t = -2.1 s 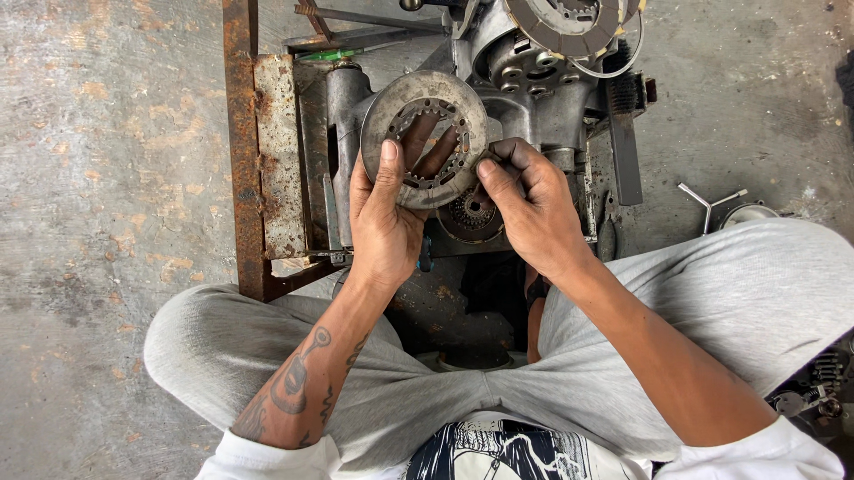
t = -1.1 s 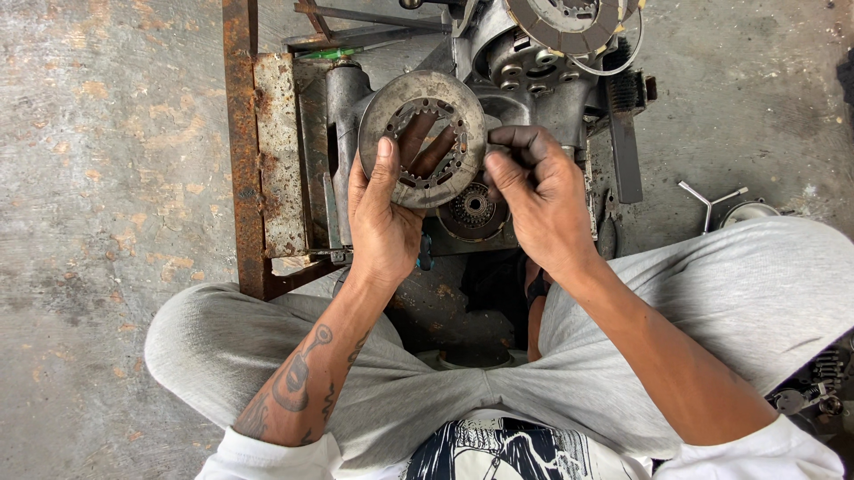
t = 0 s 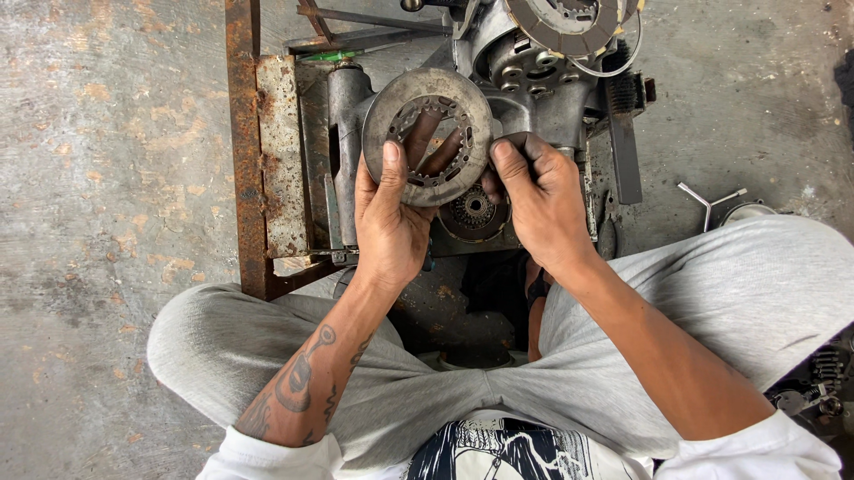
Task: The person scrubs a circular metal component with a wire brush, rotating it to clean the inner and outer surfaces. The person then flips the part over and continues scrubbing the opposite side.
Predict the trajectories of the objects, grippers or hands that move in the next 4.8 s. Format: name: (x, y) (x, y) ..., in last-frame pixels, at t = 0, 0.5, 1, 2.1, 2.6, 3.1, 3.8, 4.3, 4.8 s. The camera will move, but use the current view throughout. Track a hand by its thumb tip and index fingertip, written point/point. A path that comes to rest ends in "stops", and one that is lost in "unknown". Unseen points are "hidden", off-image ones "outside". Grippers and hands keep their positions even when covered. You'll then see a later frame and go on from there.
toothed steel clutch plate: (427, 137) (425, 137) (432, 143) (437, 144) (428, 142) (434, 143) (439, 144) (440, 155) (442, 175)
small dark abrasive piece: (495, 135) (498, 136) (493, 142) (501, 151) (488, 174) (497, 158) hidden hidden hidden
left hand: (394, 145)/(392, 110) (392, 147)/(389, 112) (397, 152)/(397, 121) (403, 149)/(409, 120) (390, 146)/(396, 119) (397, 146)/(403, 122) (401, 147)/(415, 121) (395, 136)/(412, 116) (386, 142)/(405, 140)
right hand: (499, 144)/(487, 170) (505, 140)/(491, 166) (494, 156)/(483, 172) (500, 155)/(491, 184) (473, 181)/(479, 192) (500, 156)/(486, 193) (496, 156)/(478, 186) (489, 155)/(483, 172) (488, 167)/(480, 167)

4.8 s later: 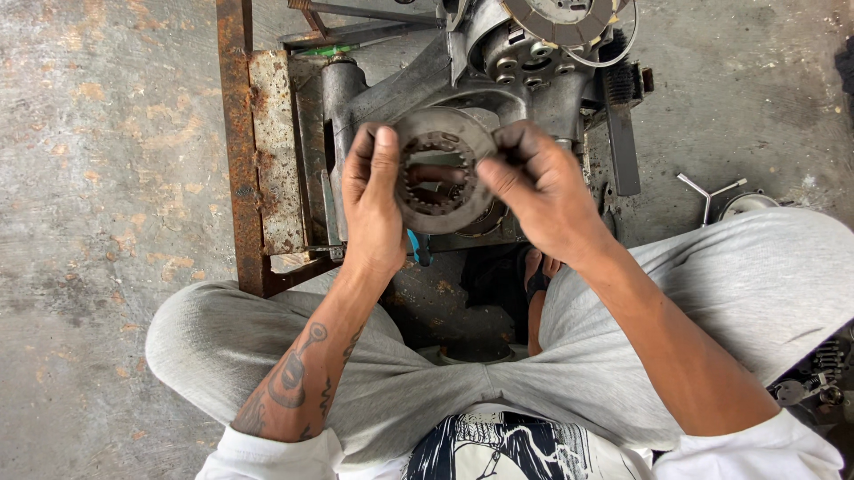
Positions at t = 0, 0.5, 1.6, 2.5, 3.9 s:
toothed steel clutch plate: (438, 171) (426, 170) (443, 184) (455, 200) (459, 193)
small dark abrasive piece: hidden (487, 172) (482, 159) (486, 151) (486, 148)
left hand: (380, 139)/(400, 136) (362, 133)/(386, 148) (395, 139)/(420, 161) (414, 143)/(431, 184) (433, 144)/(457, 166)
right hand: (483, 163)/(475, 162) (463, 186)/(456, 176) (471, 164)/(475, 162) (484, 153)/(493, 182) (491, 151)/(484, 149)

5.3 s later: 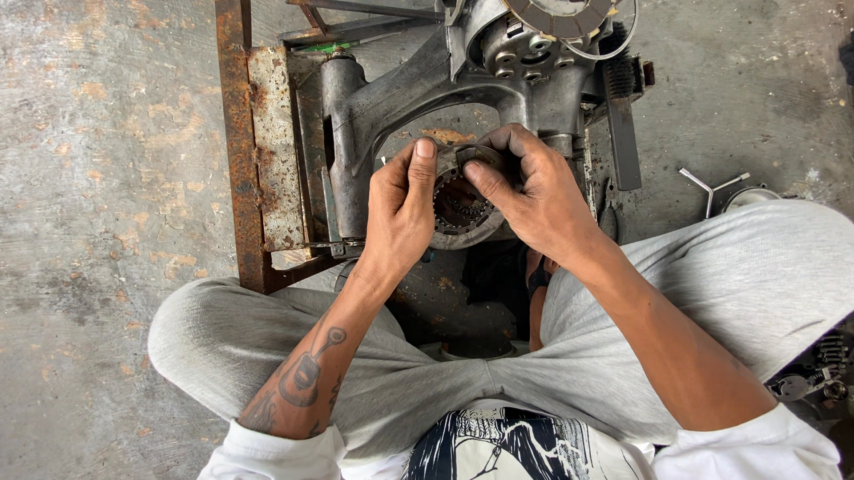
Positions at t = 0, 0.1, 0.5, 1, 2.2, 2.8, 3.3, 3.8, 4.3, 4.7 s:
toothed steel clutch plate: (459, 197) (460, 200) (465, 201) (472, 177) (464, 189) (462, 190) (447, 185) stops
small dark abrasive piece: (474, 156) (474, 157) (480, 147) (517, 117) (486, 144) (502, 128) (464, 162) (459, 174) (463, 168) (465, 168)
left hand: (416, 143)/(439, 189) (422, 146)/(444, 192) (432, 143)/(446, 192) (461, 157)/(483, 161) (432, 138)/(471, 134) (425, 143)/(480, 119) (452, 153)/(463, 116) (451, 159)/(459, 118) (453, 159)/(462, 117) (458, 160)/(466, 118)
right hand: (468, 164)/(474, 158) (468, 163)/(476, 159) (481, 153)/(481, 160) (511, 121)/(499, 134) (482, 148)/(493, 127) (503, 133)/(516, 126) (464, 170)/(477, 160) (461, 178)/(468, 172) (465, 173)/(469, 159) (465, 171)/(461, 155)

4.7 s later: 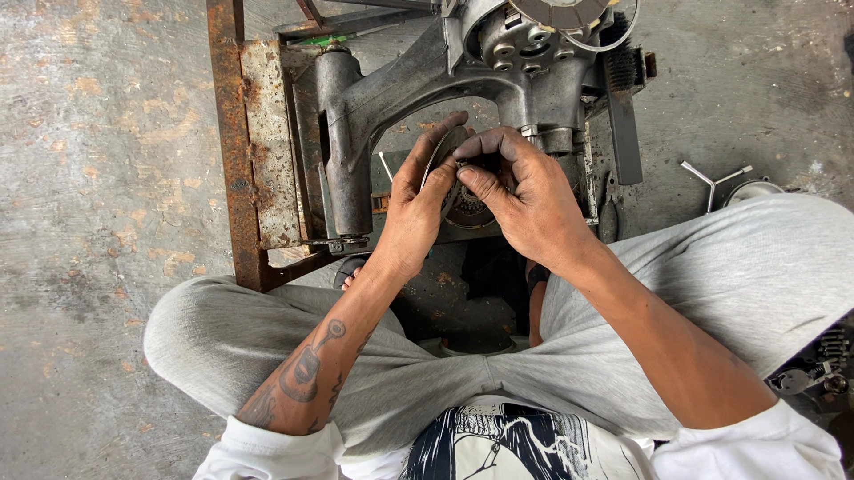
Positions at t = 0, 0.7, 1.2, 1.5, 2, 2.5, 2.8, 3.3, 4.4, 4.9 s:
small dark abrasive piece: (462, 163) (461, 161) (460, 161) (463, 161) (475, 146) (475, 151) (475, 146) (474, 142) (474, 152) (474, 157)
right hand: (462, 165)/(458, 149) (459, 161)/(457, 147) (460, 164)/(459, 148) (460, 165)/(460, 148) (477, 153)/(476, 136) (471, 157)/(462, 138) (481, 150)/(477, 138) (483, 145)/(480, 131) (467, 153)/(460, 138) (464, 154)/(460, 140)

